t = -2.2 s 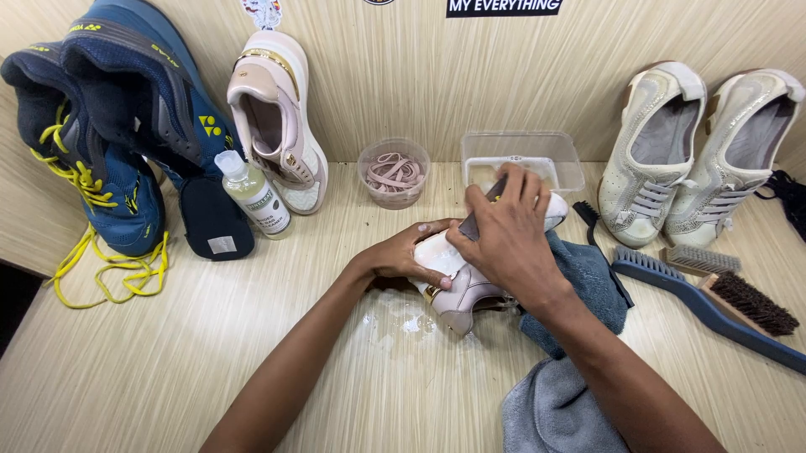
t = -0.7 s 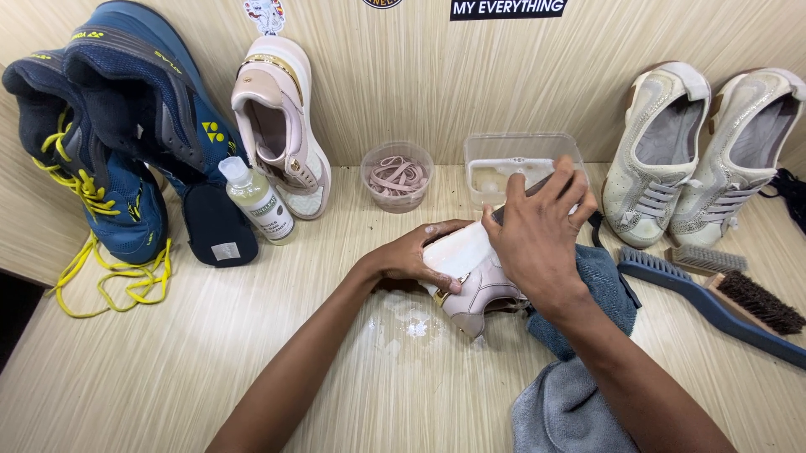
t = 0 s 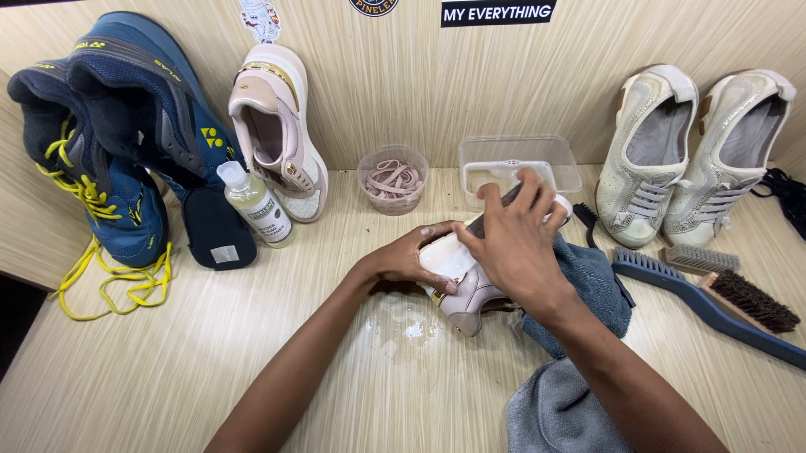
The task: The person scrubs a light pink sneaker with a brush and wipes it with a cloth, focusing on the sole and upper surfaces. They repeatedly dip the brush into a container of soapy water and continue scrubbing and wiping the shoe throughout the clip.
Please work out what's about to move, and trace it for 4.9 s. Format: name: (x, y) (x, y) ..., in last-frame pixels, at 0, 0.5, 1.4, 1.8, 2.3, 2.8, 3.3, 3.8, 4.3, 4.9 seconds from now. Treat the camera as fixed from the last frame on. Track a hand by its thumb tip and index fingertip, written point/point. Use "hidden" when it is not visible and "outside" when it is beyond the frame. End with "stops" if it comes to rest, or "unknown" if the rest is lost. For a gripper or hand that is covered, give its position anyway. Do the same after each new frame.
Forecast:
light pink and white sneaker: (476, 267) (474, 267) (482, 261) (489, 258) (492, 263) (481, 259) (468, 266) (469, 256) (474, 249) (493, 242)
dark scrub brush with cream bristles: (497, 209) (486, 215) (495, 199) (515, 190) (522, 196) (605, 185) hidden hidden hidden hidden
dark blue cloth: (589, 292) (589, 292) (589, 292) (589, 292) (589, 292) (589, 292) (589, 292) (577, 288) (522, 251) (456, 245)
left hand: (448, 292)/(466, 243) (448, 290)/(469, 231) (452, 296)/(469, 242) (458, 301)/(473, 227) (460, 308)/(477, 227) (428, 277)/(455, 229) (393, 253)/(428, 230) (409, 255)/(435, 224) (433, 257)/(446, 215) (427, 266)/(437, 238)
right hand: (456, 227)/(484, 201) (448, 238)/(471, 220) (453, 223)/(477, 202) (480, 202)/(511, 189) (479, 201)/(517, 195) (635, 144)/(606, 160) (515, 218)/(511, 218) (568, 252)/(563, 254) (539, 198)/(539, 185) (414, 269)/(404, 263)

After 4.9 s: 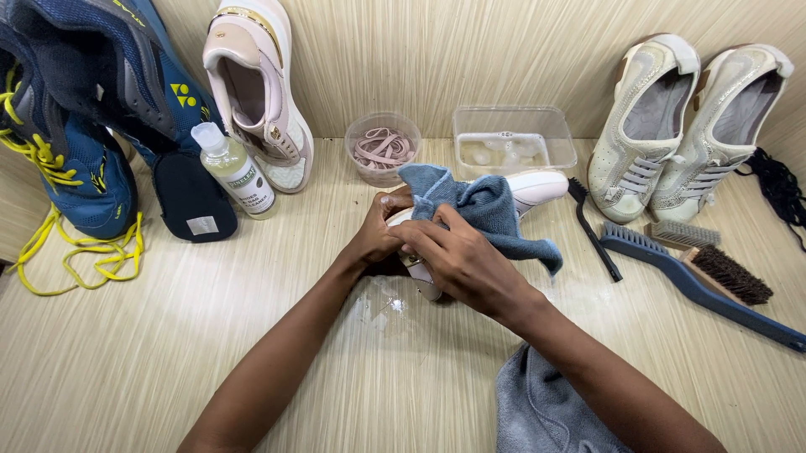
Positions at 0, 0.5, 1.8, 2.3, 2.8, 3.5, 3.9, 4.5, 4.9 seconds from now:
light pink and white sneaker: (485, 216) (470, 231) (477, 234) (498, 223) (497, 223) (478, 232) (496, 221) (517, 229) (486, 234)
dark blue cloth: (476, 211) (522, 191) (507, 187) (439, 238) (450, 224) (500, 212) (476, 244) (480, 223) (549, 214)
left hand: (418, 239)/(428, 211) (433, 236)/(447, 195) (449, 279)/(461, 202) (439, 273)/(458, 206) (453, 283)/(463, 213) (466, 277)/(462, 185) (466, 266)/(441, 182) (478, 271)/(445, 179) (492, 255)/(475, 185)
right hand: (409, 241)/(398, 235) (512, 213)/(506, 178) (497, 216)/(496, 192) (433, 283)/(409, 243) (444, 251)/(434, 200) (505, 229)/(504, 183) (471, 267)/(459, 222) (475, 274)/(444, 227) (561, 186)/(563, 161)

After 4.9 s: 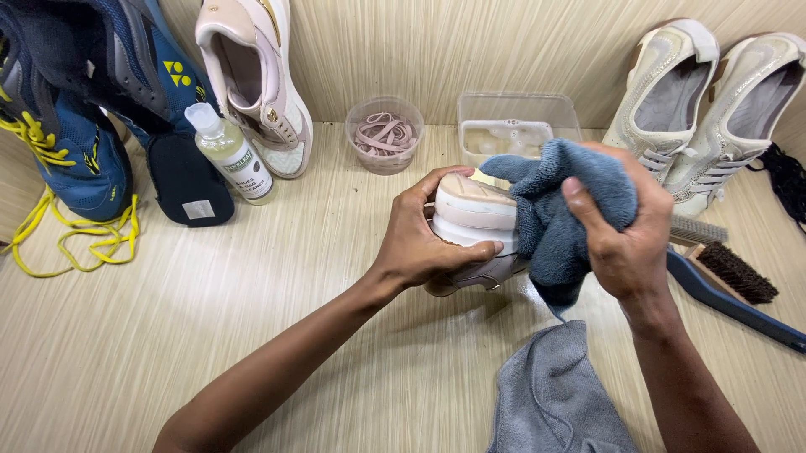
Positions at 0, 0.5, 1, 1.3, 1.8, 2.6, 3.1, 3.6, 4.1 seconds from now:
light pink and white sneaker: (489, 226) (460, 200) (376, 224) (422, 211) (416, 212) (412, 203) (410, 202) (414, 209) (412, 211)
dark blue cloth: (563, 214) (536, 216) (440, 324) (444, 291) (496, 225) (500, 240) (469, 245) (521, 236) (512, 262)
left hand: (494, 249)/(479, 175) (479, 238)/(445, 119) (490, 274)/(498, 198) (413, 268)/(447, 170) (450, 247)/(458, 184) (452, 194)/(435, 204) (454, 198)/(434, 206) (457, 210)/(435, 213) (462, 210)/(451, 196)
right hand: (568, 179)/(571, 153) (512, 269)/(514, 173) (445, 254)/(452, 216) (435, 258)/(434, 237) (473, 232)/(466, 185) (489, 223)/(510, 186) (460, 243)/(463, 220) (517, 199)/(520, 201) (507, 235)/(515, 251)

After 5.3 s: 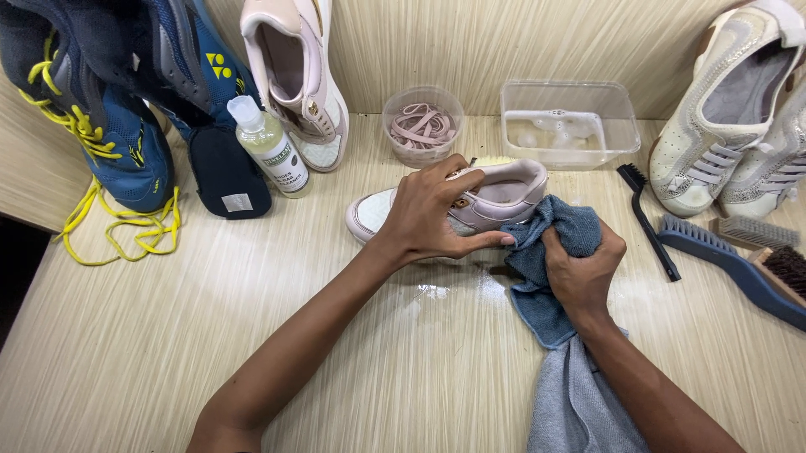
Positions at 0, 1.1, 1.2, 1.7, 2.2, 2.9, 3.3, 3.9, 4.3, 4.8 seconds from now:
light pink and white sneaker: (453, 208) (458, 219) (456, 221) (439, 227) (421, 231) (424, 226) (440, 226) (433, 221) (425, 214) (425, 214)
dark blue cloth: (548, 258) (561, 248) (560, 247) (545, 268) (507, 321) (495, 298) stops
light gray microfiber cloth: (582, 403) (582, 403) (582, 403) (582, 403) (582, 403) (582, 403) (582, 403) (588, 418) (617, 297) (620, 291)
left hand: (510, 245)/(473, 199) (511, 249)/(472, 212) (504, 242)/(456, 213) (446, 149)/(410, 185) (451, 159)/(408, 186) (436, 144)/(395, 177) (479, 176)/(455, 187) (497, 216)/(422, 203) (494, 205)/(416, 194) (496, 205)/(417, 195)
right hand: (548, 224)/(550, 232) (547, 210)/(562, 203) (546, 206)/(564, 197) (534, 234)/(540, 209) (496, 359)/(491, 333) (486, 271)/(507, 199) (471, 279)/(498, 220) (590, 365)/(584, 323) (654, 173)/(654, 199) (619, 153)/(624, 160)

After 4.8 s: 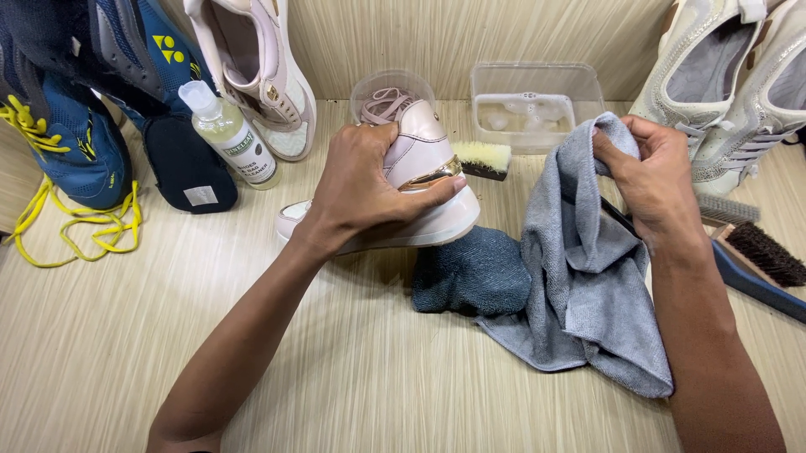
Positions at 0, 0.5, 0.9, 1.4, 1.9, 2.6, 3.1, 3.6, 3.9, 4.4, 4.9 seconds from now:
light pink and white sneaker: (393, 195) (390, 191) (388, 191) (379, 185) (377, 189) (377, 193) (378, 194) (373, 193) (392, 207) (397, 218) (403, 218)
light gray microfiber cloth: (586, 264) (590, 292) (605, 258) (548, 221) (540, 220) (543, 235) (550, 234) (553, 227) (551, 229) (557, 258) (574, 259)
left hand: (464, 183)/(384, 175) (462, 174)/(388, 171) (458, 174)/(378, 169) (456, 169)/(379, 166) (458, 175)/(389, 169) (461, 181)/(396, 172) (465, 181)/(395, 172) (459, 176)/(395, 171) (458, 162)/(388, 176) (465, 172)/(418, 169) (474, 182)/(425, 180)
right hand: (586, 130)/(591, 137) (628, 298)/(624, 282) (647, 93)/(626, 118) (516, 83)/(504, 74) (504, 67)/(514, 96) (494, 139)/(496, 99) (487, 112)/(484, 112) (501, 88)/(493, 99) (530, 78)/(531, 87) (481, 199)/(478, 191) (499, 206)/(498, 202)

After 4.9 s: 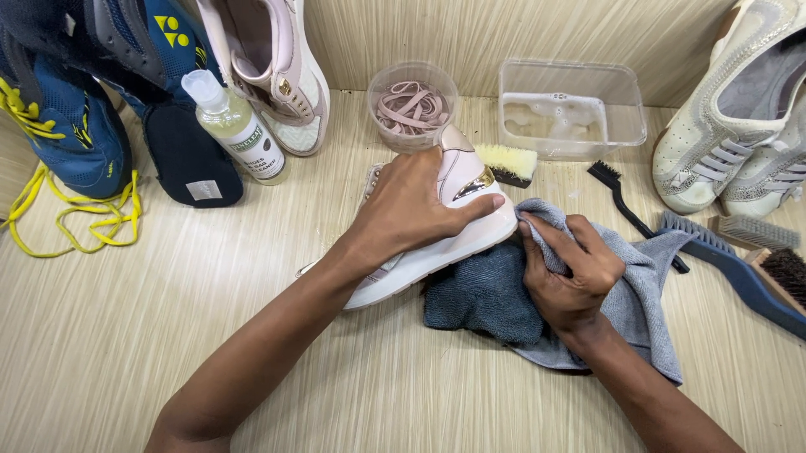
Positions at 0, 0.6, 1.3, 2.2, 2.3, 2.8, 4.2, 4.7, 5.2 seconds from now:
light gray microfiber cloth: (611, 292) (620, 297) (619, 299) (619, 296) (620, 295) (624, 296) (632, 294) (629, 292) (625, 293)
right hand: (524, 220)/(524, 217) (524, 231)/(519, 225) (511, 236)/(514, 237) (514, 229)/(516, 237) (503, 246)/(501, 251) (519, 230)/(521, 235) (519, 225)/(515, 223) (510, 225)/(518, 214) (499, 246)/(491, 250)

